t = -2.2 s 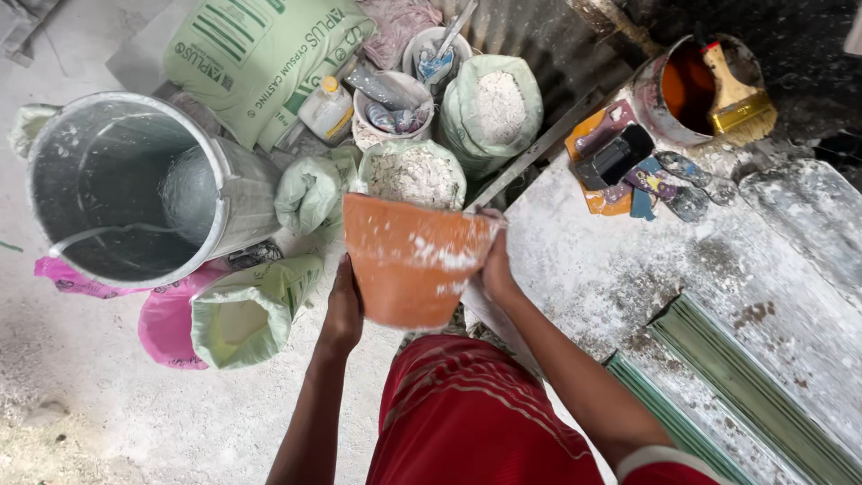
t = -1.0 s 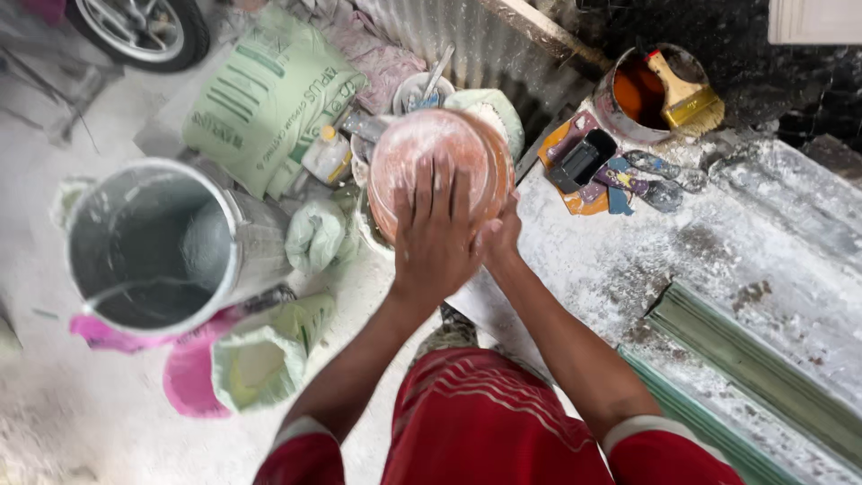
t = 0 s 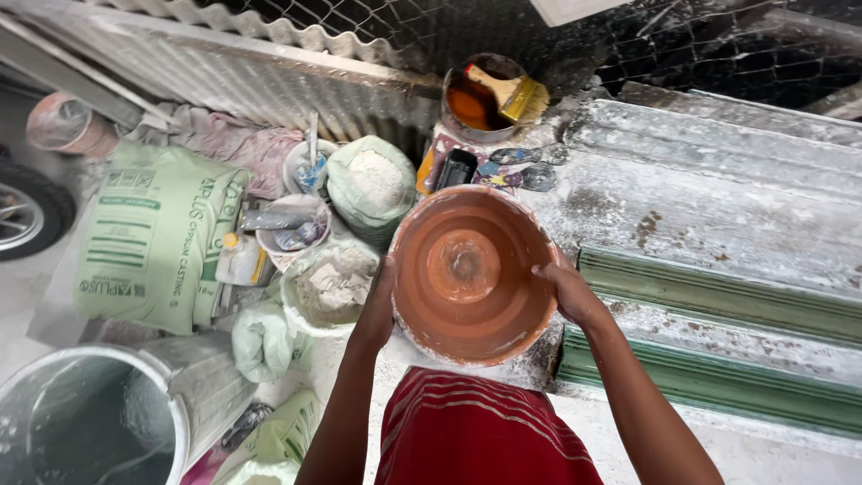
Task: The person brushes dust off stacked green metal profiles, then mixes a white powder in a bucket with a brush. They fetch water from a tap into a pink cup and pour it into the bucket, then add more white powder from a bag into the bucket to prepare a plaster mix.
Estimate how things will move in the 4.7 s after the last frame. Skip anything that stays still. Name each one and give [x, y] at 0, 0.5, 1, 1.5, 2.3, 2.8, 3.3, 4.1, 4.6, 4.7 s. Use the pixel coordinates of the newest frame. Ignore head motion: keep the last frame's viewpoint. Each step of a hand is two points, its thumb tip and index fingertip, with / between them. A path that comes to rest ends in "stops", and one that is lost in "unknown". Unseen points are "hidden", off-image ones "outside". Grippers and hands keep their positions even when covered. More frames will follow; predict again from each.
orange plastic bucket: [471, 276] [507, 301] [499, 316] [500, 317] [473, 289] [433, 288] [425, 296] [426, 293] [416, 286] [415, 286]
wide wooden-handled paintbrush: [510, 93] [510, 93] [498, 86] [484, 81] [405, 147] [417, 293] [428, 304] [407, 300] [439, 330] [444, 333]
left hand: [383, 262]/[404, 253] [483, 104]/[472, 98] [511, 76]/[497, 79] [492, 85]/[489, 72] [385, 151]/[395, 136] [431, 279]/[418, 266] [443, 294]/[429, 284] [414, 279]/[401, 279] [438, 311]/[427, 305] [453, 324]/[442, 310]
right hand: [536, 269]/[530, 236] [574, 292]/[569, 267] [564, 298]/[555, 276] [563, 293]/[557, 272] [540, 296]/[533, 292] [500, 305]/[490, 255] [495, 315]/[488, 269] [477, 316]/[466, 252] [487, 314]/[486, 262] [489, 313]/[484, 262]

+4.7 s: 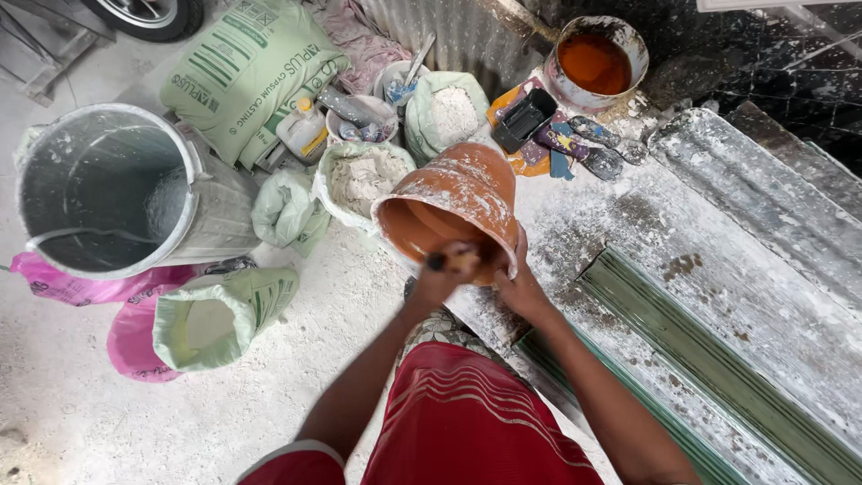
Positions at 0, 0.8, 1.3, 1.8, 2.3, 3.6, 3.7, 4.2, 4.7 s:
orange plastic bucket: [448, 213] [431, 213] [440, 219] [455, 217] [440, 217] [449, 217] [452, 218] [440, 213] [435, 214]
wide wooden-handled paintbrush: [453, 259] [440, 231] [418, 262] [449, 239] [415, 230] [438, 224] [426, 222] [399, 252] [423, 220]
left hand: [465, 256]/[462, 239] [467, 222]/[464, 206] [431, 260]/[435, 242] [439, 236]/[445, 220] [428, 230]/[431, 232] [468, 222]/[451, 199] [451, 224]/[441, 214] [412, 228]/[415, 223] [453, 210]/[445, 204]
right hand: [500, 274]/[523, 226] [490, 272]/[507, 216] [494, 277]/[511, 231] [514, 264]/[526, 205] [484, 268]/[512, 221] [482, 278]/[509, 233] [482, 277]/[514, 237] [471, 273]/[501, 234] [487, 276]/[509, 217]

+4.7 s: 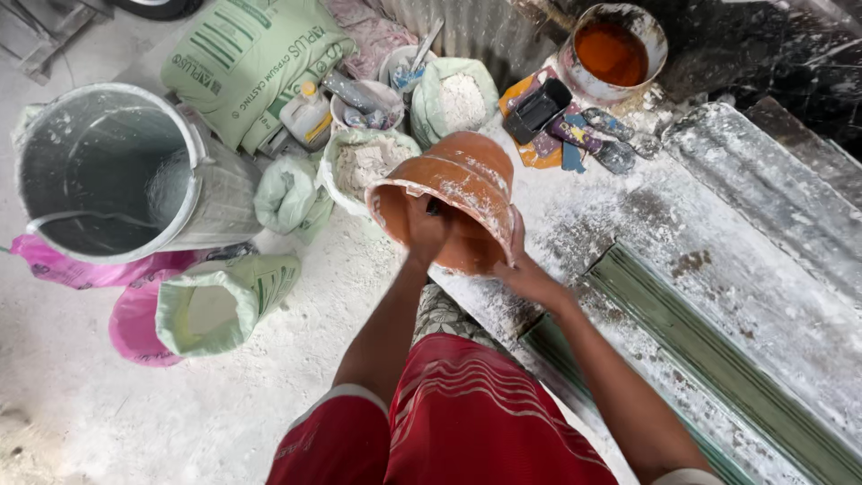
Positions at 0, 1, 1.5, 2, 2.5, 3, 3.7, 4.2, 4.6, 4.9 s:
orange plastic bucket: [446, 203] [469, 214] [466, 231] [455, 231] [453, 230] [448, 232] [471, 226] [569, 308] [581, 378] [616, 440]
wide wooden-handled paintbrush: [432, 209] [451, 204] [474, 235] [482, 229] [471, 203] [464, 244] [494, 248] [647, 52] [667, 65] [707, 83]
left hand: [463, 199]/[455, 193] [474, 213]/[458, 226] [473, 240]/[460, 234] [471, 211]/[466, 210] [482, 205]/[485, 185] [445, 218]/[444, 216] [491, 276]/[460, 271] [643, 75]/[634, 86] [637, 68]/[629, 61] [647, 318]/[637, 342]
right hand: [497, 266]/[520, 207] [527, 176]/[537, 165] [494, 184]/[478, 162] [473, 179]/[460, 161] [468, 173]/[453, 160] [454, 176]/[442, 160] [534, 184]/[526, 167] [640, 355]/[644, 346] [642, 455]/[642, 439] outside

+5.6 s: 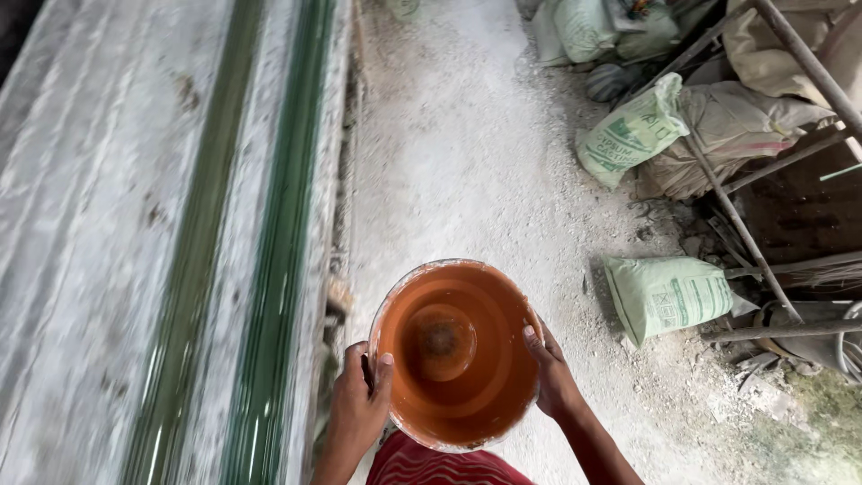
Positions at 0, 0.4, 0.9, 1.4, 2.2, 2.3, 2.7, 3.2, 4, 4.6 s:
orange plastic bucket: [455, 354] [482, 146] outside outside outside outside outside outside outside outside
left hand: [388, 358]/[374, 355] [436, 165]/[423, 171] outside outside outside outside outside outside outside outside
right hand: [531, 329]/[520, 307] [548, 187]/[548, 183] [532, 16]/[536, 23] outside outside outside outside outside outside outside

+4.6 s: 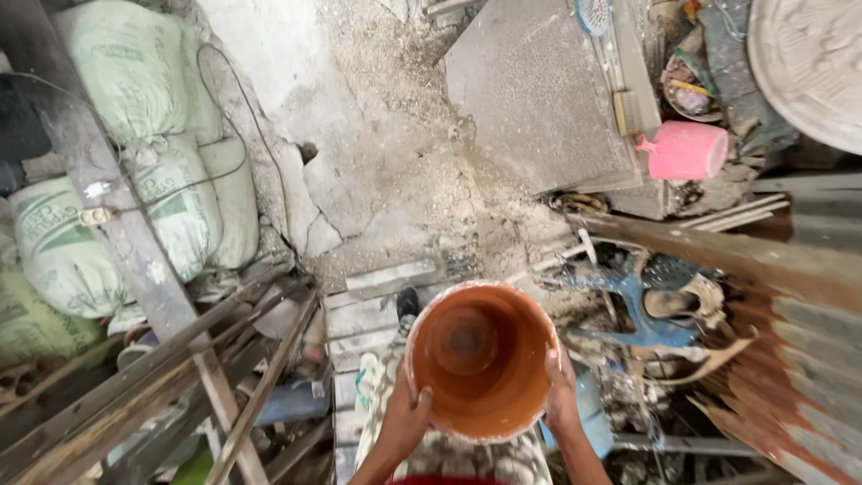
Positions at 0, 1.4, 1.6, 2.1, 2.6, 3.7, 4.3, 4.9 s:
orange plastic bucket: [482, 361] [489, 215] stops
pink plastic cup with handle: [687, 151] [687, 151] [687, 151] [528, 221] [550, 248] stops
left hand: [425, 391]/[410, 357] [582, 167]/[590, 149] [637, 141]/[691, 131] [507, 241]/[504, 235] [526, 255]/[514, 256] stops
right hand: [553, 351]/[544, 329] [551, 293]/[555, 276] [555, 290]/[563, 277] [563, 260]/[568, 256] [568, 267]/[572, 259] [578, 277]/[578, 263] stops

